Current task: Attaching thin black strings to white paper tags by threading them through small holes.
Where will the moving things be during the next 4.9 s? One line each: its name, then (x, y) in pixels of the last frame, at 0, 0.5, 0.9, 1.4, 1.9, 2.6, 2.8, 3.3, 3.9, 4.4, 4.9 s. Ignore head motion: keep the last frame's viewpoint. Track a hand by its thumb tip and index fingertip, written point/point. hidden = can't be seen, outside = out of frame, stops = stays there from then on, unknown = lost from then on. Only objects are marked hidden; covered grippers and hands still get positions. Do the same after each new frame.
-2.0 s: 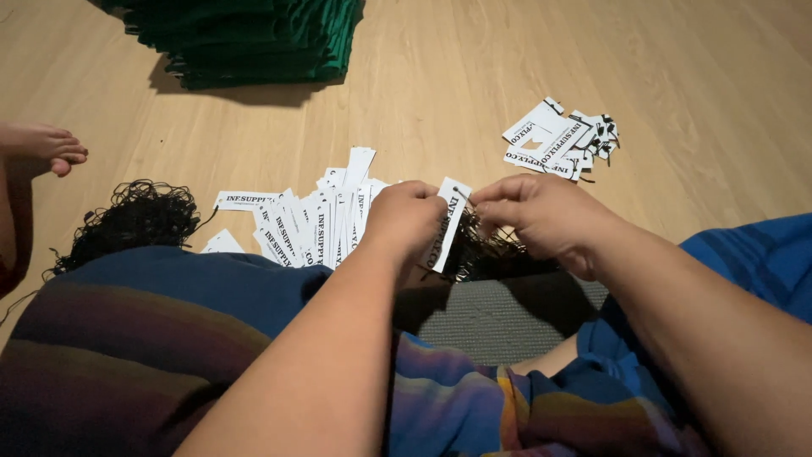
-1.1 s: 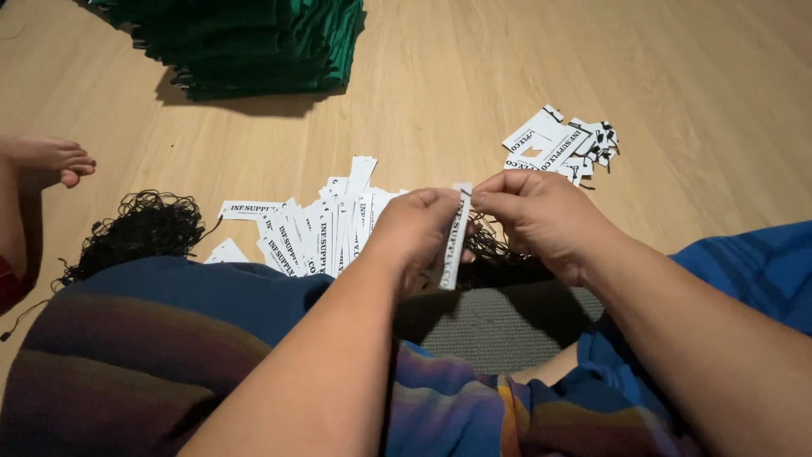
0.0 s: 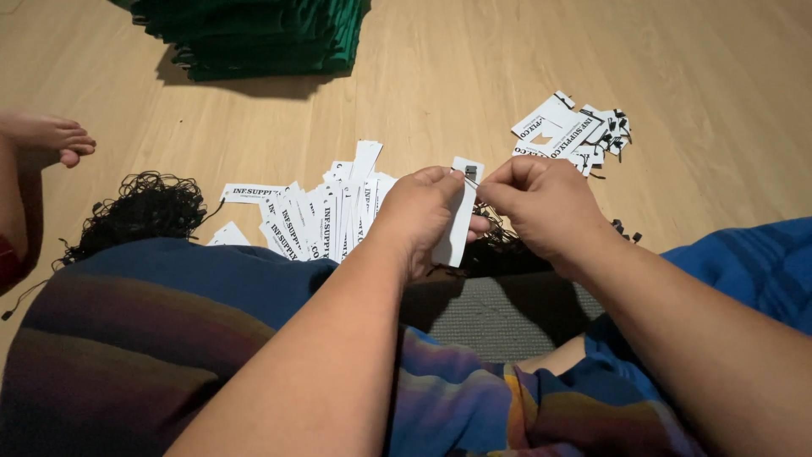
white paper tag: (459, 213) (458, 219) (455, 213) (458, 211) (461, 208) (495, 241) (470, 243) (481, 243) (468, 248) (443, 246) (444, 244)
thin black string: (471, 178) (476, 173) (469, 171) (472, 179) (475, 183) hidden hidden hidden hidden (467, 201) (478, 199)
left hand: (461, 177)/(468, 181) (477, 172)/(476, 184) (467, 172)/(469, 184) (478, 167)/(472, 181) (468, 176)/(472, 186) (491, 172)/(490, 193) (485, 175)/(484, 198) (469, 193)/(474, 195) (484, 176)/(494, 206) (470, 190)/(462, 199) (476, 204)/(479, 210)
right hand: (486, 195)/(483, 195) (484, 181)/(483, 182) (479, 186)/(479, 189) (476, 190)/(475, 187) (477, 187)/(476, 188) (474, 184)/(477, 188) (474, 192)/(473, 192) (480, 197)/(486, 194) (469, 202)/(470, 206) (479, 204)/(479, 209) (485, 199)/(482, 210)

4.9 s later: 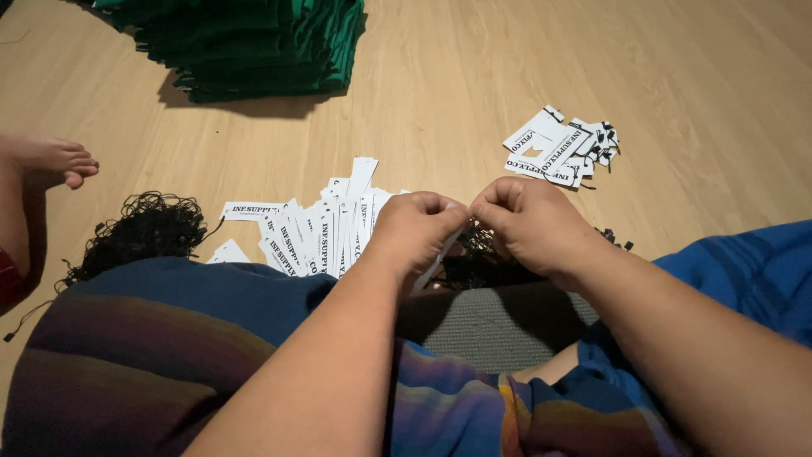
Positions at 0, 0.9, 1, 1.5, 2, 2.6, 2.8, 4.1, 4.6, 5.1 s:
white paper tag: (438, 258) (433, 268) (436, 267) (455, 234) (427, 227) (502, 159) (553, 166) stops
thin black string: (469, 213) (460, 215) (463, 216) (461, 224) (422, 184) (511, 117) hidden hidden hidden hidden
left hand: (468, 218)/(471, 223) (459, 215)/(460, 220) (460, 213)/(459, 221) (471, 240)/(466, 243) (418, 178)/(422, 183) (421, 193)/(422, 204) (435, 216)/(437, 221) (485, 246)/(479, 235) (487, 244)/(484, 240) (473, 262)/(479, 255)
right hand: (476, 213)/(473, 223) (461, 232)/(455, 216) (463, 228)/(461, 214) (479, 230)/(477, 232) (448, 264)/(456, 271) (507, 185)/(506, 195) (538, 193)/(540, 184) (483, 242)/(479, 243) (495, 245)/(492, 249) (502, 237)/(500, 244)

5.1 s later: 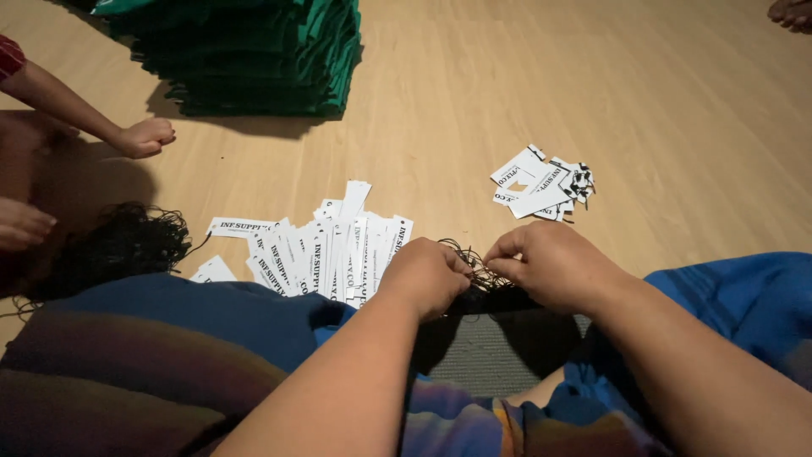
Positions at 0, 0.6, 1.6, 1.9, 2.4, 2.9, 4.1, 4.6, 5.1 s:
white paper tag: hidden hidden hidden hidden hidden hidden (466, 210) (475, 216) (453, 291)
thin black string: hidden hidden (468, 233) hidden hidden hidden (500, 192) (504, 193) (494, 212)
left hand: (463, 287)/(468, 280) (451, 291)/(454, 260) (394, 252)/(391, 261) (462, 288)/(456, 287) (352, 272)/(326, 253) (324, 242)/(334, 251) (440, 233)/(443, 218) (442, 232)/(453, 219) (488, 265)/(484, 258)
right hand: (493, 264)/(490, 271) (496, 248)/(494, 269) (522, 226)/(519, 235) (541, 173)/(545, 180) (491, 293)/(502, 296) (498, 282)/(494, 289) (514, 197)/(508, 196) (511, 200)/(511, 199) (474, 247)/(479, 246)

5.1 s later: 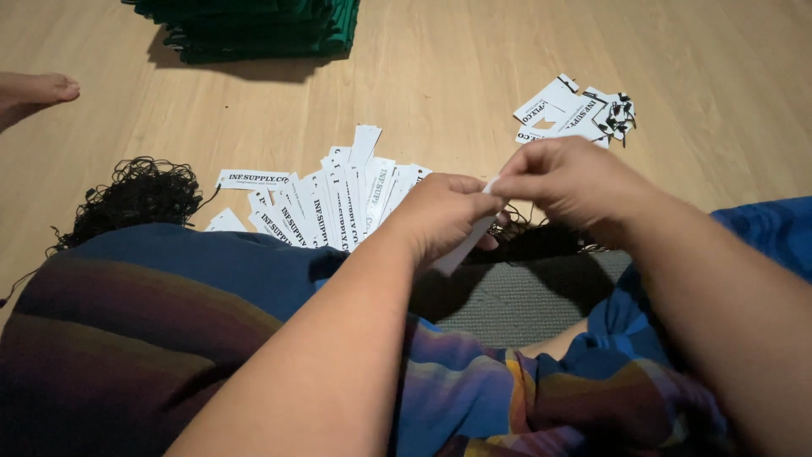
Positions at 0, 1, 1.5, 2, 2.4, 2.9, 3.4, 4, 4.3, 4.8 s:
white paper tag: (468, 237) (455, 242) (475, 216) (469, 183) (424, 192) (458, 218) (466, 214) (480, 219) (472, 218) (458, 216)
thin black string: (515, 147) (493, 189) (475, 196) (476, 178) (476, 163) (480, 165) (484, 167) (485, 167) (483, 165) (470, 168)
left hand: (507, 207)/(504, 201) (495, 190)/(491, 196) (469, 221)/(471, 221) (483, 191)/(479, 196) (450, 139)/(440, 144) (491, 166)/(485, 176) (475, 165)/(481, 164) (490, 169)/(477, 162) (490, 165)/(474, 162) (481, 175)/(467, 168)
right hand: (492, 188)/(498, 187) (478, 204)/(485, 192) (477, 211)/(485, 223) (523, 207)/(535, 216) (553, 191)/(560, 193) (479, 152)/(476, 165) (488, 176)/(494, 177) (485, 177)/(494, 178) (480, 175)/(486, 180) (478, 163)/(497, 177)

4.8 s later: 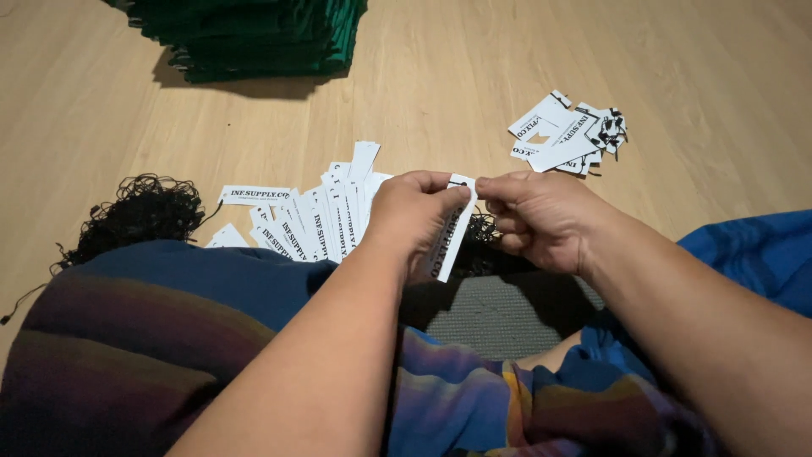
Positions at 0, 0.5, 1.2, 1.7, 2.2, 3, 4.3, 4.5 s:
white paper tag: (452, 231) (484, 221) (444, 235) (454, 215) (457, 216) (458, 181) (461, 215) (453, 198)
thin black string: (462, 185) (481, 171) (465, 187) (467, 166) (469, 170) (467, 186) (469, 202) (480, 194)
left hand: (473, 192)/(460, 185) (480, 172)/(479, 174) (480, 185)/(462, 176) (468, 161)/(471, 163) (487, 190)/(475, 182) (463, 178)/(454, 180) (491, 215)/(470, 222) (472, 190)/(459, 207)
right hand: (470, 181)/(488, 194) (478, 165)/(485, 180) (471, 198)/(481, 204) (467, 185)/(476, 189) (467, 182)/(476, 188) (472, 195)/(480, 205) (480, 206)/(484, 212) (484, 199)/(484, 205)

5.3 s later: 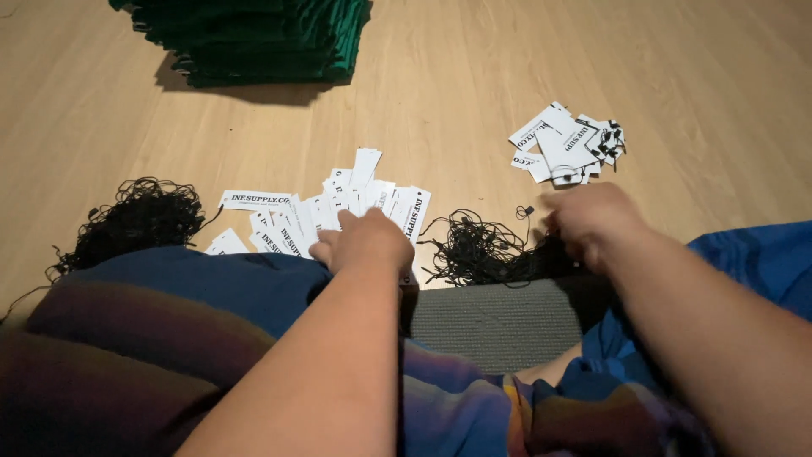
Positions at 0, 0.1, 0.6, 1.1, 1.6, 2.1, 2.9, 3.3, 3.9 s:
left hand: (390, 253)/(374, 222) (383, 243)/(377, 228) (352, 224)/(351, 222) (478, 243)/(478, 222) (448, 221)/(454, 221) (471, 230)/(472, 233) (391, 263)/(371, 215) (370, 229)/(364, 226) (365, 227)/(360, 220)
right hand: (536, 207)/(537, 219) (515, 238)/(522, 228) (498, 241)/(499, 249) (472, 229)/(474, 230) (506, 205)/(504, 207) (467, 238)/(444, 205) (486, 216)/(481, 217) stops

